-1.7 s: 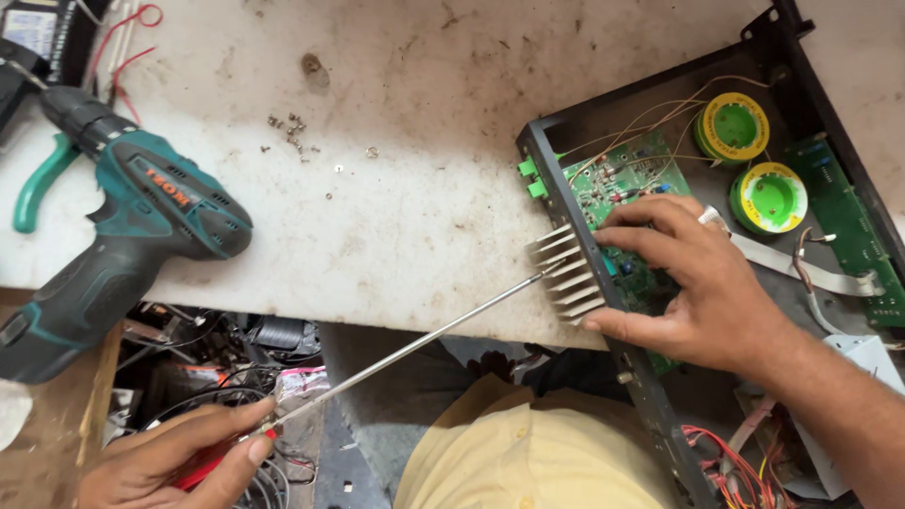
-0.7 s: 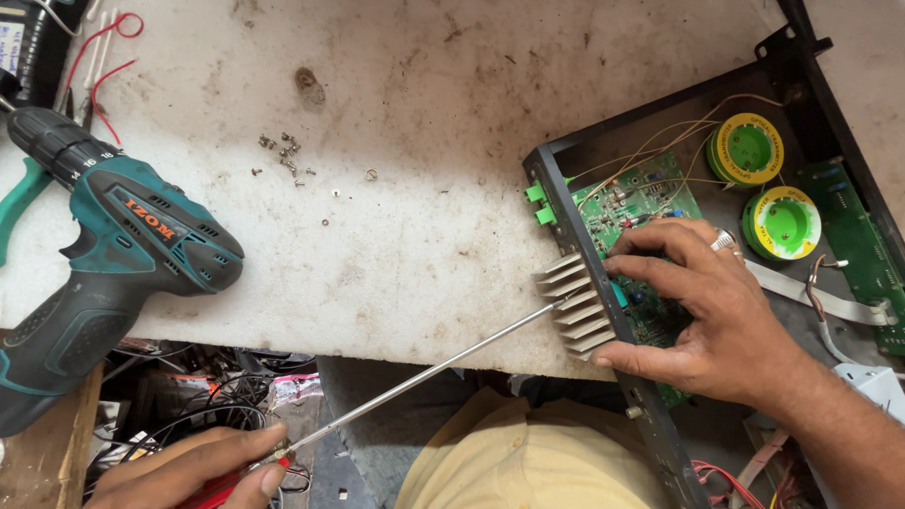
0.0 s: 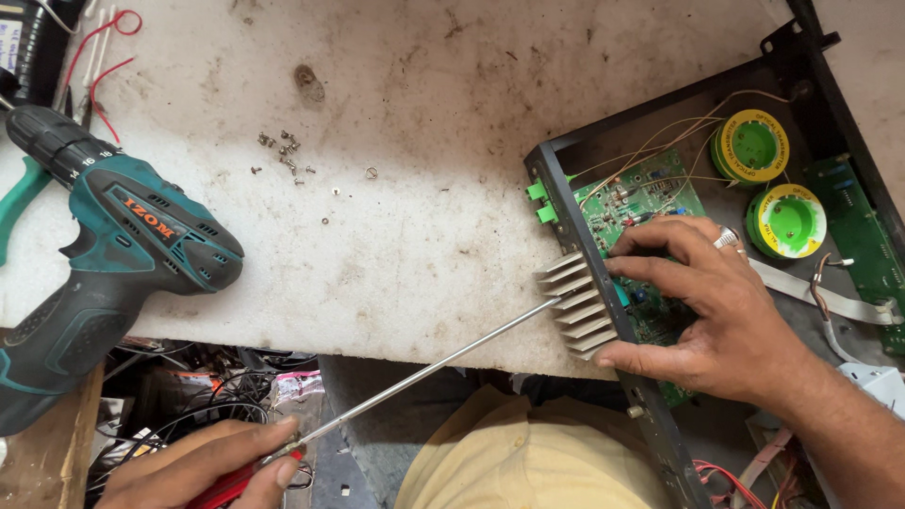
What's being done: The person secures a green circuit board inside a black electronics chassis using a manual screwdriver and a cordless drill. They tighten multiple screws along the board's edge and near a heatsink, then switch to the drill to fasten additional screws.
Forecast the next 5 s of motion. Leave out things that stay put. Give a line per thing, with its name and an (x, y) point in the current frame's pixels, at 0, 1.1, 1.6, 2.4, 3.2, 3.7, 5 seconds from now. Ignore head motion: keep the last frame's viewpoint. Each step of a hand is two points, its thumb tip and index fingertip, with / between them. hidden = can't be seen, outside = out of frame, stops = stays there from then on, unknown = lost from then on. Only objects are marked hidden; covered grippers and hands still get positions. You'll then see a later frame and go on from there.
long red-handled screwdriver: (368, 403) (449, 455) (463, 436) (482, 438) (475, 434) (469, 420) (468, 425)
left hand: (288, 459)/(292, 420) outside/(372, 498) (380, 502)/(387, 486) (405, 503)/(408, 487) (401, 498)/(403, 487) (406, 501)/(387, 465) (405, 493)/(401, 469)
right hand: (608, 362)/(613, 265) (395, 278)/(388, 275) (777, 333)/(765, 312) (747, 355)/(736, 336) (772, 375)/(761, 353) (776, 375)/(768, 358) (800, 363)/(756, 355)

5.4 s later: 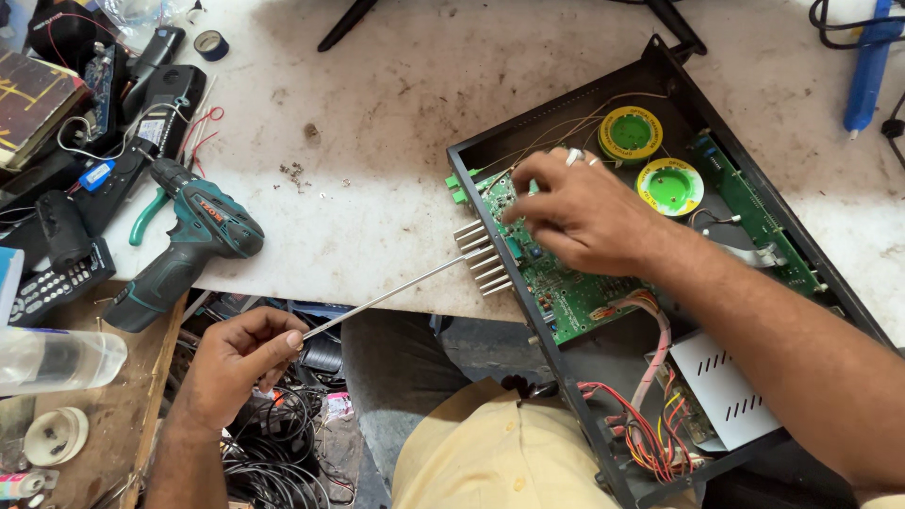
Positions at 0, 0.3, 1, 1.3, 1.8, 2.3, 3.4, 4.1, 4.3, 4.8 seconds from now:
left hand: (295, 338)/(304, 333) (290, 334)/(302, 329) (287, 332)/(303, 333) (282, 327)/(303, 338) (290, 331)/(304, 342) (291, 348)/(289, 335) (294, 329)/(299, 356) (291, 327)/(293, 338) stops
right hand: (544, 232)/(515, 226) (538, 232)/(514, 220) (527, 222)/(514, 224) (528, 220)/(507, 221) (531, 219)/(509, 227) (532, 221)/(510, 228) (535, 267)/(514, 236) (534, 268)/(508, 231) (531, 267)/(511, 231) (527, 265)/(506, 228)

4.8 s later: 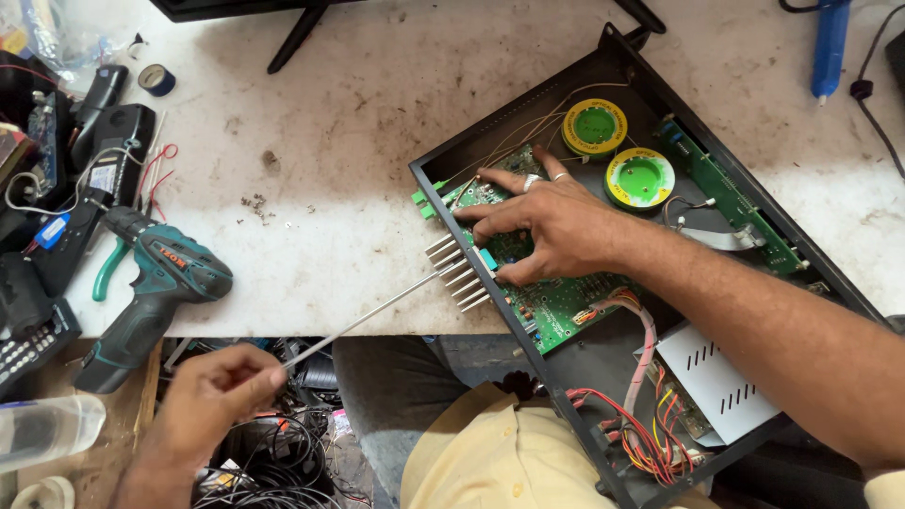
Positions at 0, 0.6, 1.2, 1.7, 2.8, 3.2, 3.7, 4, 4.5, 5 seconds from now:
long red-handled screwdriver: (339, 332) (330, 329) (321, 335) (320, 330) (339, 362) (346, 358) (352, 351) (344, 343) (353, 349) (358, 351)
left hand: (279, 374)/(280, 373) (268, 373)/(266, 363) (263, 374)/(260, 375) (263, 358)/(268, 365) (276, 415)/(277, 407) (287, 403)/(283, 398) (301, 392)/(291, 390) (299, 387)/(292, 365) (297, 382)/(295, 381) (298, 384)/(295, 383)
right hand: (508, 280)/(482, 244) (502, 280)/(467, 239) (486, 276)/(456, 238) (484, 265)/(460, 227) (494, 270)/(471, 240) (493, 265)/(472, 233) (495, 260)/(474, 229) (495, 258)/(474, 227) (495, 258)/(470, 228) (499, 259)/(479, 226)

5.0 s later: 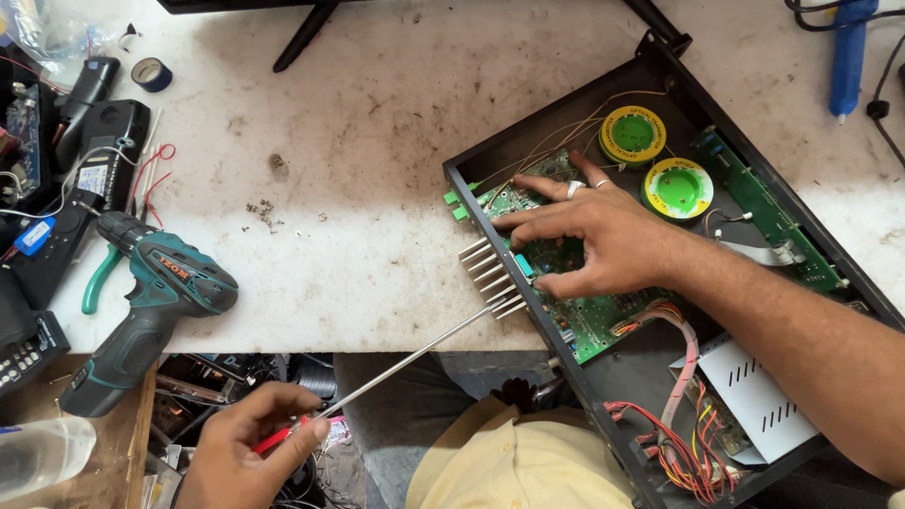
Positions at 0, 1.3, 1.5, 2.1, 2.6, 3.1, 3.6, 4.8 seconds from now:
long red-handled screwdriver: (378, 380) (374, 373) (374, 377) (371, 378) (408, 357) (398, 355) (413, 349) (368, 256)
left hand: (313, 421)/(308, 418) (326, 430)/(309, 417) (301, 423)/(314, 411) (307, 430)/(316, 415) (321, 442)/(306, 445) (304, 431)/(309, 429) (332, 412)/(317, 417) (392, 351)/(379, 316)
right hand: (546, 286)/(521, 248) (546, 287)/(515, 252) (541, 284)/(511, 248) (541, 291)/(510, 254) (559, 295)/(521, 257) (545, 288)/(510, 255) (552, 284)/(518, 247) (810, 259)/(812, 187)

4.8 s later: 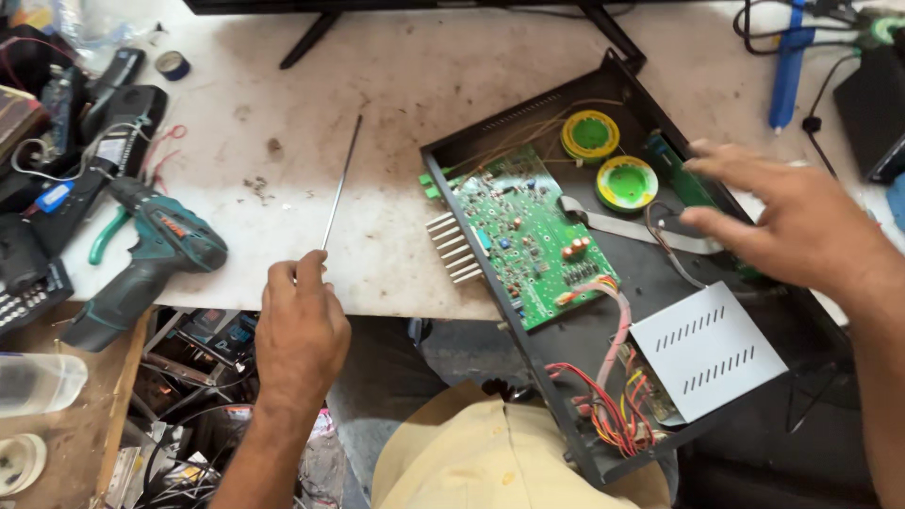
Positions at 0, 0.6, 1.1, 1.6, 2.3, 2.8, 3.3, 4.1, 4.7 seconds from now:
long red-handled screwdriver: (331, 222) (355, 214) stops
teal and black cordless drill: (158, 252) (158, 252) (158, 252) (158, 252) (158, 252) (158, 252) (160, 243) (307, 338) (388, 331)
black electronics chassis with green circuit board: (622, 262) (640, 257) (642, 272) (610, 284) (566, 243) (548, 224) stops
small metal screw: hidden hidden hidden hidden hidden hidden hidden (471, 229) (579, 242)
left hand: (329, 286)/(320, 254) (558, 346)/(527, 324) (530, 343)/(504, 309) (459, 272)/(468, 224) (507, 130)/(530, 126) (170, 262)/(125, 194) (157, 276)/(71, 207) (321, 346)/(298, 313) (420, 339)/(363, 273)
right hand: (688, 221)/(692, 161) (712, 202)/(725, 198) (733, 220)/(737, 213) (767, 292)/(733, 302) (600, 352)/(598, 308) (542, 407)/(524, 396) (262, 197)/(259, 186) (486, 226)/(471, 226) (596, 237)/(577, 240)

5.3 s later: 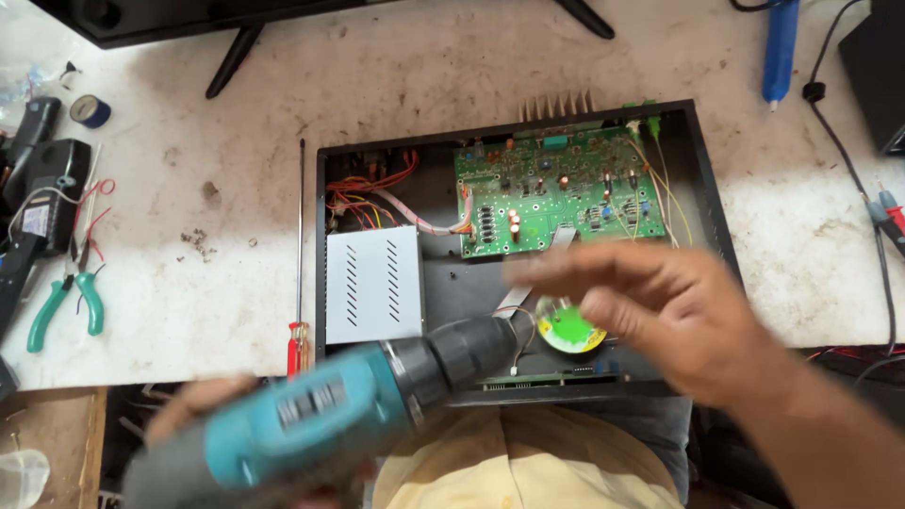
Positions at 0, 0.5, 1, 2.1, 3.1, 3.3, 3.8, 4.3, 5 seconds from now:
teal and black cordless drill: (311, 424) (312, 209) (352, 132) (412, 89) (422, 81) (430, 87) (131, 203) outside (27, 448)
small metal screw: (500, 248) (458, 179) hidden hidden hidden hidden hidden hidden hidden
left hand: (257, 416)/(289, 355) (343, 251)/(254, 158) (378, 163)/(305, 73) (430, 121)/(366, 29) (437, 118)/(367, 19) (440, 130)/(372, 29) (193, 219)/(53, 139) outside (39, 481)/outside
right hand: (579, 308)/(548, 273) (504, 260)/(492, 112) (504, 252)/(498, 118) (511, 257)/(497, 115) (511, 258)/(503, 117) (510, 261)/(501, 122) (424, 243)/(412, 166) (163, 280)/(156, 287) (334, 242)/(329, 222)

